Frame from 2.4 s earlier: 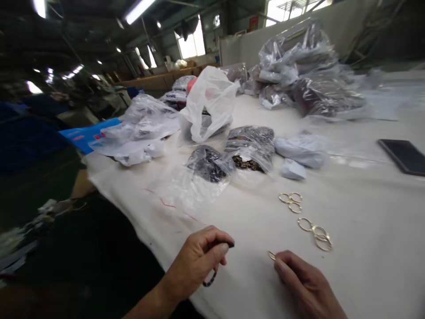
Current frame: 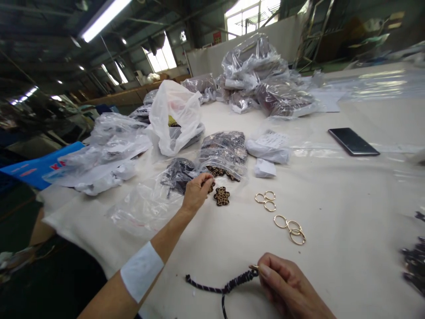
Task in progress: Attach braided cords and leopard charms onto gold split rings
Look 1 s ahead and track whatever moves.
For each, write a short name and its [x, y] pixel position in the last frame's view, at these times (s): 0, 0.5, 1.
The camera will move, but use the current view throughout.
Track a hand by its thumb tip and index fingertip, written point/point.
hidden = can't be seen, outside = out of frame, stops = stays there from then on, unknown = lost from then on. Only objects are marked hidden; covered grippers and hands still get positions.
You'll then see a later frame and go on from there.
leopard flower charm: [210, 186] [212, 226] [213, 229]
left hand: [213, 181]/[215, 178] [214, 210]/[214, 204] [217, 235]/[220, 227]

